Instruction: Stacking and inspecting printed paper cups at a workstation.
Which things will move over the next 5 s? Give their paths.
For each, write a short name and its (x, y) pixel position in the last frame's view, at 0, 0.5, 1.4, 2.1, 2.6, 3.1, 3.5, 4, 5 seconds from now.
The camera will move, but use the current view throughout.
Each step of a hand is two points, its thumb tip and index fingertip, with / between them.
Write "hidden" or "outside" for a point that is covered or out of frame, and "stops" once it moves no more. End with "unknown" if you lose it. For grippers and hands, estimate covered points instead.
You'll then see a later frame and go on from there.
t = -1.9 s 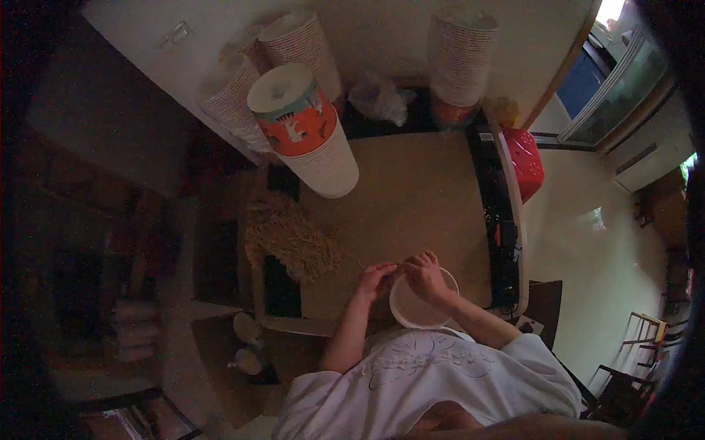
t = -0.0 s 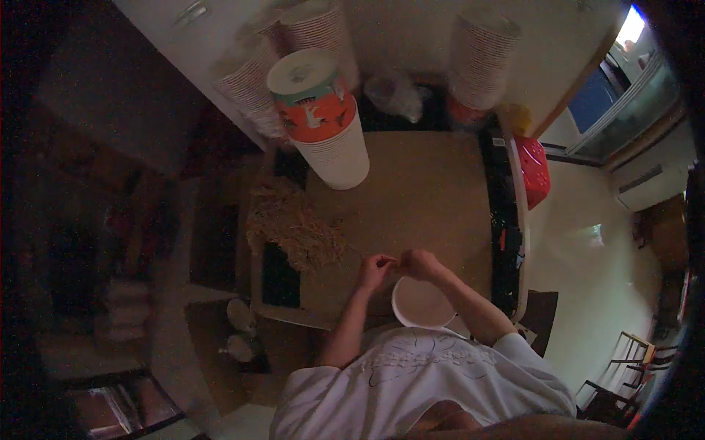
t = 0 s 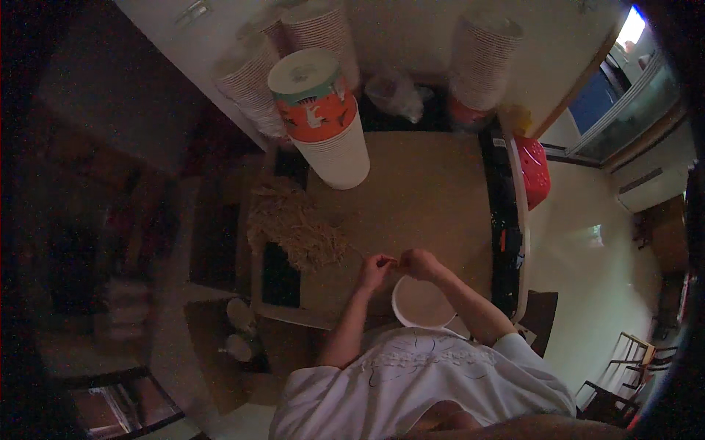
piece of brown twine: (395, 264) (390, 261) (413, 264) (416, 261) (411, 259) (415, 254) (416, 250) (420, 245) (423, 243)
left hand: (392, 263)/(393, 261) (391, 262)/(390, 262) (409, 259)/(409, 258) (416, 260)/(418, 258) (403, 251)/(407, 252) (412, 252)/(413, 252) (415, 246)/(415, 249) (417, 242)/(417, 241) (423, 241)/(422, 241)
right hand: (396, 270)/(407, 268) (390, 266)/(401, 264) (422, 263)/(423, 262) (423, 262)/(426, 261) (422, 261)/(421, 259) (423, 257)/(425, 258) (422, 256)/(425, 258) (427, 244)/(424, 247) (427, 247)/(426, 250)

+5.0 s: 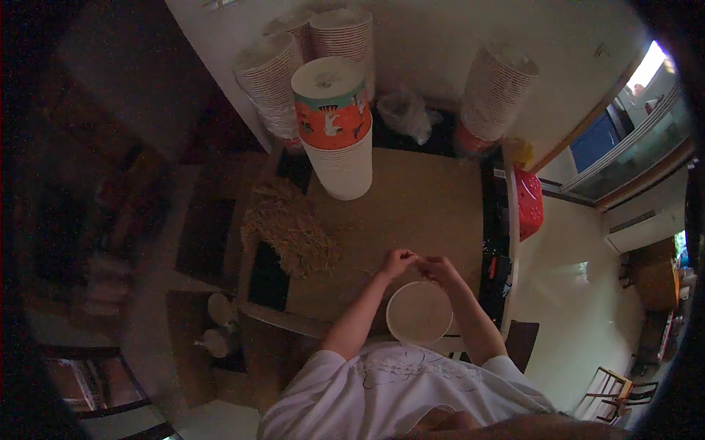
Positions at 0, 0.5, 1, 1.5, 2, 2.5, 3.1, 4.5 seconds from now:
paper cup with white interior: (420, 312) (419, 312) (419, 313) (417, 314) (418, 313) (415, 317) (414, 315) (401, 312)
piece of brown twine: (416, 260) (416, 260) (417, 262) (407, 267) (410, 273) (411, 278) (410, 275) hidden
left hand: (416, 257)/(415, 258) (417, 255)/(414, 255) (414, 259)/(413, 257) (398, 252)/(396, 253) (405, 271)/(403, 271) (407, 269)/(404, 268) (416, 276)/(417, 280) (369, 301)/(368, 293)
right hand: (420, 264)/(419, 267) (419, 262)/(418, 264) (423, 263)/(422, 267) (421, 277)/(420, 280) (425, 278)/(420, 276) (424, 287)/(420, 284) (424, 283)/(421, 280) (439, 311)/(436, 312)

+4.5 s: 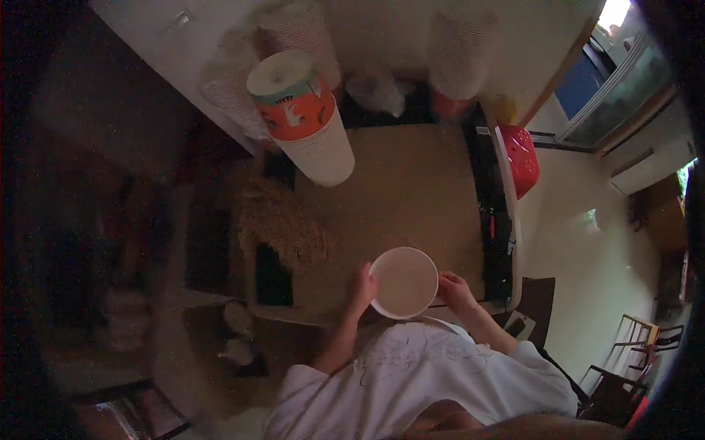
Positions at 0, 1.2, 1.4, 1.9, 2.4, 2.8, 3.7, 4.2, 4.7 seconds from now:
paper cup with white interior: (403, 283) (415, 277) (417, 279) (417, 279) (417, 281) (415, 280) (419, 283) stops
piece of brown twine: hidden (392, 255) (402, 259) stops
left hand: (371, 277)/(368, 269) (388, 254)/(387, 249) (398, 263)/(400, 258) (404, 262)/(403, 262) (401, 256)/(398, 258) (391, 255)/(401, 252) (398, 260)/(404, 256) stops
right hand: (441, 276)/(438, 277) (408, 267)/(401, 267) (418, 260)/(411, 250) (414, 265)/(411, 257) (410, 264)/(410, 263) (405, 263)/(402, 259) stops

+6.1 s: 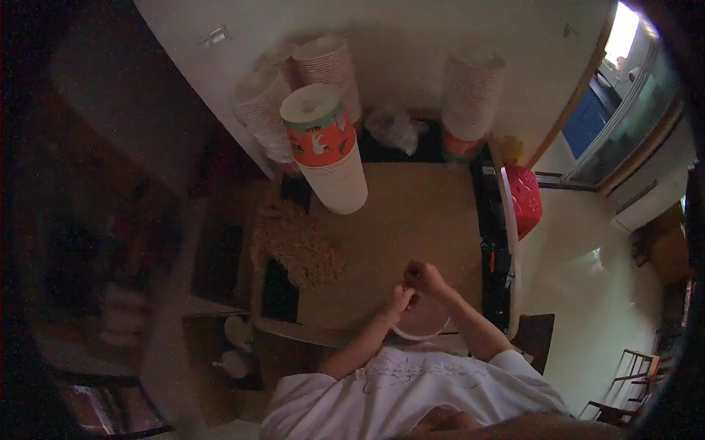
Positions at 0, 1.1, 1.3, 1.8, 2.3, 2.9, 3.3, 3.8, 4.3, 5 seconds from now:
piece of brown twine: (412, 285) (403, 273) (412, 275) (413, 274) (414, 275) (406, 276) stops
left hand: (411, 287)/(414, 287) (407, 276)/(406, 277) (411, 279)/(408, 279) (407, 279)/(408, 279) (408, 279)/(407, 279) (398, 277)/(394, 278) (403, 278)/(403, 276) (404, 282)/(408, 274) (404, 273)/(406, 275) (405, 270)/(410, 271)
right hand: (408, 276)/(410, 273) (410, 272)/(408, 268) (417, 275)/(418, 272) (421, 275)/(426, 272) (423, 271)/(424, 272) (416, 273)/(415, 273) (412, 272)/(412, 271) (410, 274)/(409, 274) (412, 275)/(412, 276) (416, 273)/(415, 273)

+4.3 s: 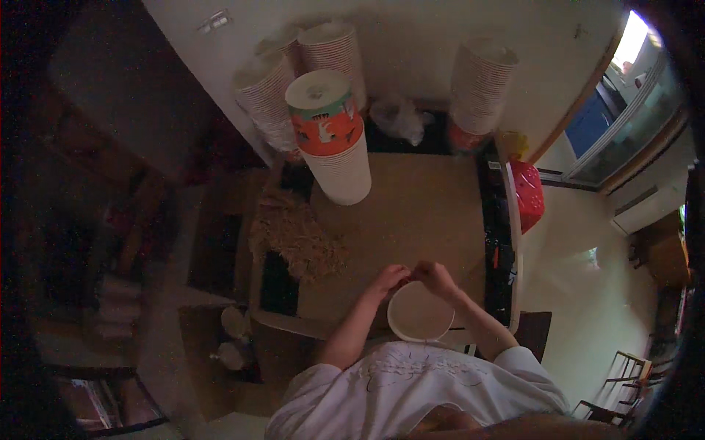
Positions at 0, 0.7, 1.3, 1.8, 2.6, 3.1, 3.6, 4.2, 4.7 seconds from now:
left hand: (409, 272)/(412, 274) (411, 269)/(416, 269) (408, 269)/(412, 268) (409, 268)/(411, 266) (408, 263)/(410, 260) (406, 260)/(407, 259) (406, 259)/(407, 259) (407, 258)/(408, 259) (404, 254)/(402, 255)

